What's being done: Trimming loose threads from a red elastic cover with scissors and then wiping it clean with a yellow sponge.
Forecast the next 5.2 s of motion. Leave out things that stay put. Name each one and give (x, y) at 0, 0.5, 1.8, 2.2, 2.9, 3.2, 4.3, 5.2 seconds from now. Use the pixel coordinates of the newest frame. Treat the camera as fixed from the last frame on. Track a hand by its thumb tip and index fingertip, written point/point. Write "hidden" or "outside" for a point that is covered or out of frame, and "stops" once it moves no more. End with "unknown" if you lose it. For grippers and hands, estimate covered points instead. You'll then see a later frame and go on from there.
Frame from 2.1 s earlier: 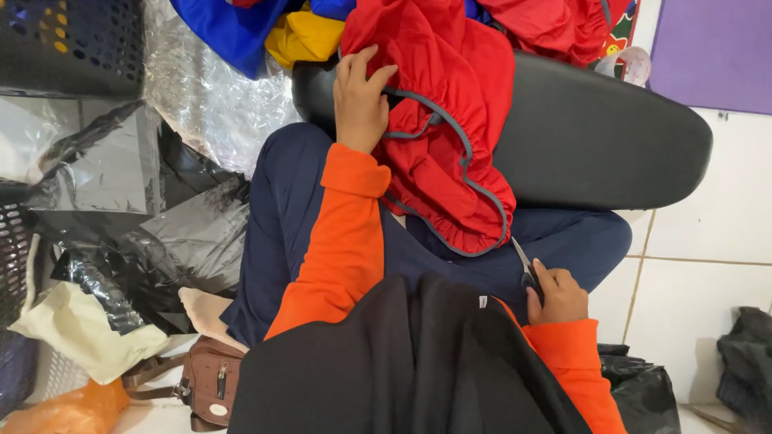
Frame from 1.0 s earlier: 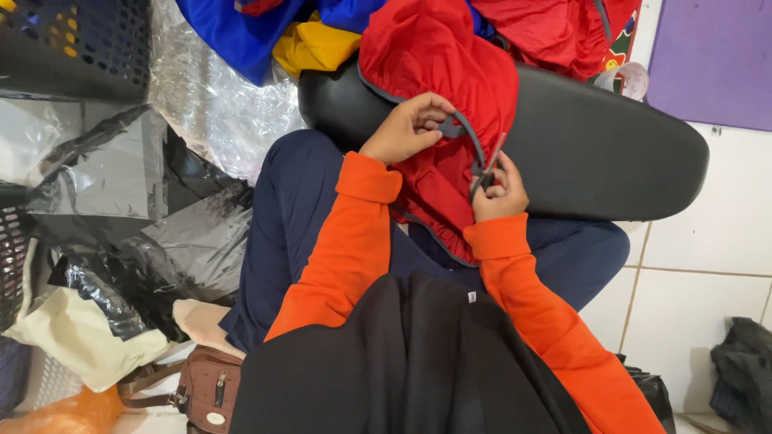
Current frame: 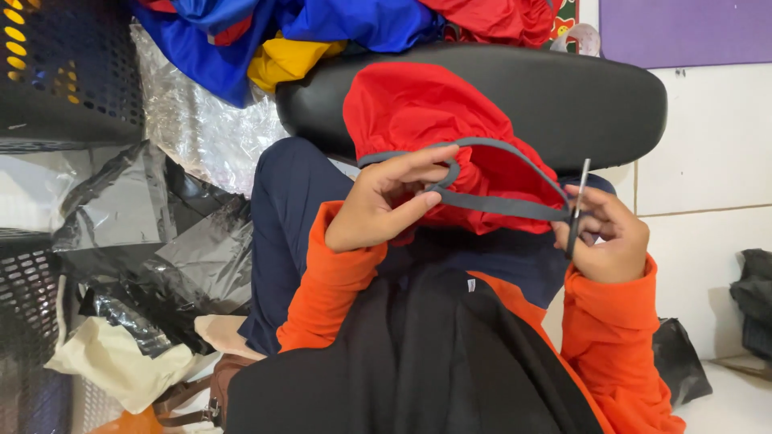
red elastic cover with gray trim: (452, 139) (437, 158) (456, 97) (442, 107) (451, 130) (456, 134) (444, 127) (453, 124)
black-handled scissors: (578, 211) (571, 213) (521, 99) (532, 102) (594, 101) (588, 110) (546, 124) (604, 77)
left hand: (434, 202)/(451, 152) (436, 241)/(462, 186) (458, 139)/(444, 122) (433, 137)/(436, 135) (413, 133)/(425, 123) (435, 130)/(438, 127) (416, 153)/(421, 139) (424, 144)/(415, 102)
right hand: (553, 226)/(572, 190) (505, 240)/(550, 209) (521, 129)/(519, 111) (530, 132)/(531, 115) (565, 113)/(587, 94) (576, 145)/(575, 105) (526, 144)/(524, 129) (601, 78)/(594, 76)

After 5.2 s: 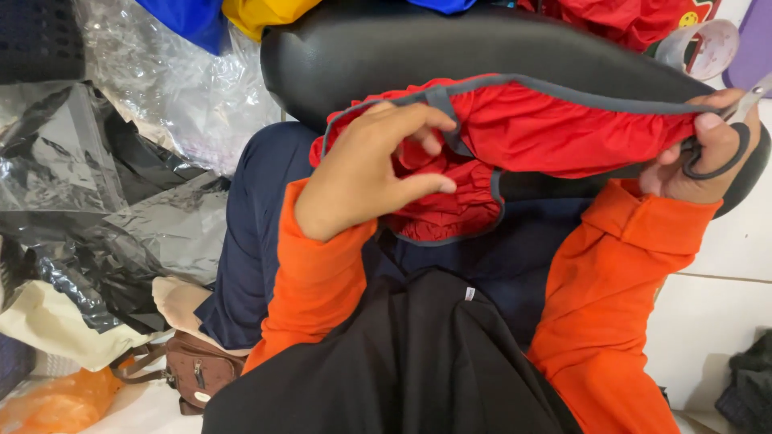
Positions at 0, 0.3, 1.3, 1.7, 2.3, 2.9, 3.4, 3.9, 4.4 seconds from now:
red elastic cover with gray trim: (495, 145) (493, 136) (505, 134) (508, 140) (515, 144) (468, 88) (483, 74) (501, 78) (492, 84)
black-handled scissors: (730, 124) (731, 118) (747, 126) (747, 122) (756, 140) (523, 186) (548, 190) (540, 186) (538, 183)
left hand: (448, 192)/(450, 131) (477, 105)/(434, 21) (467, 163)/(472, 138) (461, 156)/(455, 157) (483, 152)/(489, 132) (460, 168)/(456, 150) (478, 169)/(485, 116) (479, 173)/(475, 84) (479, 168)/(463, 72)
right hand: (725, 126)/(715, 115) (721, 124)/(715, 118) (739, 116)/(739, 115) (739, 113)/(736, 108) (769, 104)/outside (481, 219)/(498, 182) (496, 194)/(564, 169) (509, 184)/(565, 174) (520, 172)/(562, 173)

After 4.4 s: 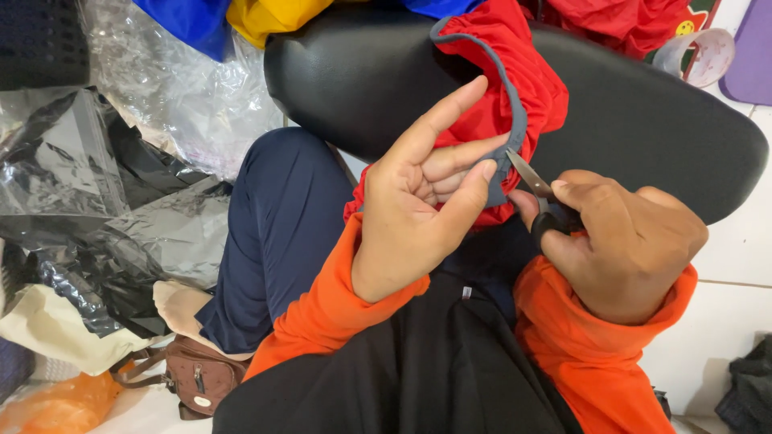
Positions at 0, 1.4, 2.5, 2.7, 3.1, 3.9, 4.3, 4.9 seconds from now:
black-handled scissors: (543, 197) (562, 202) (584, 201) (632, 186) (642, 169) (555, 215) (548, 204) (551, 200)
left hand: (487, 183)/(472, 90) (490, 179)/(484, 85) (489, 185)/(487, 89) (490, 183)/(482, 90) (500, 203)/(516, 114) (500, 190)/(496, 99) (496, 181)/(487, 98) (494, 175)/(486, 98)
right hand: (524, 185)/(567, 187) (604, 248)/(551, 213) (622, 250)/(567, 201) (567, 227)/(620, 170) (594, 145)/(645, 147) (512, 256)/(545, 214) (511, 235)/(544, 200) (513, 227)/(547, 202)

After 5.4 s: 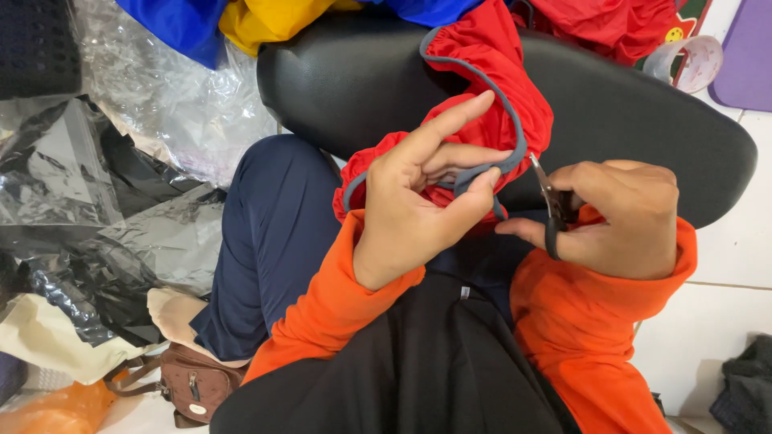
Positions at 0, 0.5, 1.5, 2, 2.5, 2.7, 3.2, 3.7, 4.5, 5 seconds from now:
black-handled scissors: (551, 201) (543, 199) (534, 202) (531, 200) (533, 195) (553, 193) (569, 178) (689, 153) (536, 196) (532, 185)
left hand: (489, 187)/(485, 100) (482, 186)/(477, 102) (484, 183)/(473, 105) (481, 182)/(472, 111) (482, 177)/(470, 111) (480, 175)/(468, 109) (504, 192)/(503, 125) (493, 193)/(498, 121) (491, 181)/(498, 144) (486, 178)/(495, 142)
right hand: (502, 236)/(546, 195) (503, 212)/(553, 202) (510, 208)/(552, 201) (501, 198)/(546, 199) (528, 188)/(543, 186) (496, 210)/(552, 187) (529, 182)/(531, 178) (666, 147)/(649, 157) (490, 208)/(535, 195) (492, 180)/(538, 174)

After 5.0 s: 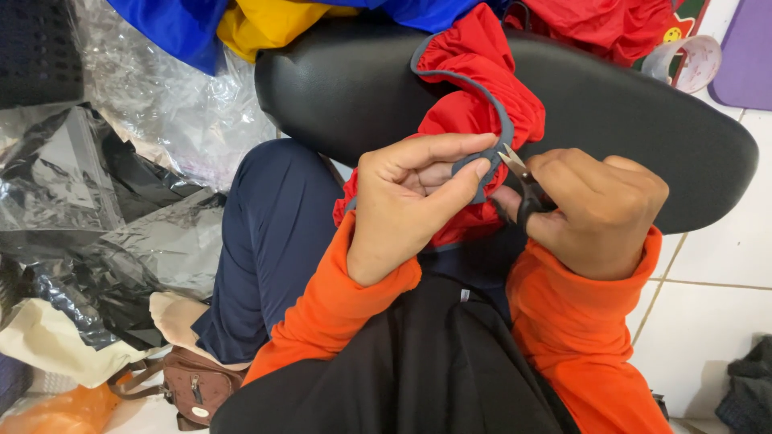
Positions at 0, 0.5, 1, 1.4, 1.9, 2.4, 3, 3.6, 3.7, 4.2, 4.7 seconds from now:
black-handled scissors: (527, 184) (569, 215) (492, 222) (494, 217) (505, 208) (507, 201) (512, 202) (523, 190) (524, 190) (514, 184) (509, 182)
left hand: (479, 178)/(488, 142) (477, 173)/(481, 136) (469, 166)/(467, 132) (477, 170)/(471, 136) (496, 187)/(495, 152) (495, 185)/(493, 157) (491, 184)/(491, 152) (488, 186)/(484, 159) (487, 186)/(485, 157) (482, 178)/(478, 148) (477, 176)/(471, 145)
right hand: (487, 180)/(533, 173) (496, 272)/(541, 192) (441, 257)/(480, 225) (444, 243)/(488, 223) (463, 218)/(502, 207) (470, 213)/(508, 207) (463, 216)/(503, 210) (480, 191)/(525, 180) (484, 190)/(527, 178) (490, 176)/(525, 174) (488, 182)/(514, 177)

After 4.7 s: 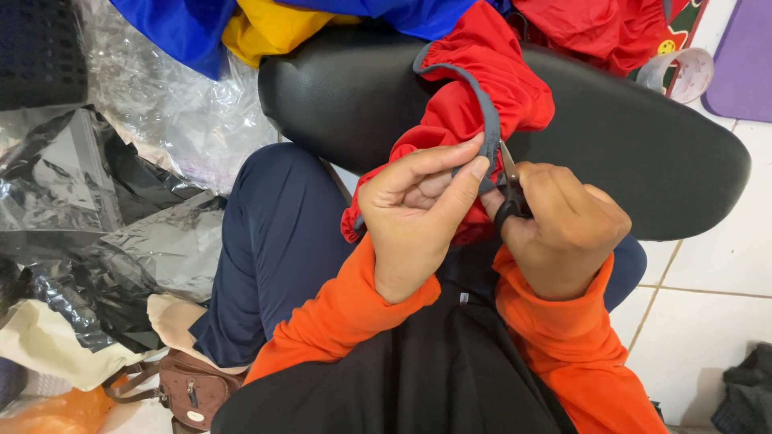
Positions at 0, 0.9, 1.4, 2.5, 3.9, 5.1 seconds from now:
red elastic cover with gray trim: (464, 115) (529, 233) (578, 411) (520, 420) (546, 429) outside
black-handled scissors: (510, 184) (653, 314) (616, 359) (599, 427) (666, 409) outside
left hand: (479, 177)/(473, 148) (549, 309)/(579, 291) outside outside outside (419, 411)/(432, 374)
right hand: (489, 185)/(515, 180) (568, 349)/(622, 273) (598, 377)/(609, 331) outside/(569, 428) (621, 382)/(675, 400) outside

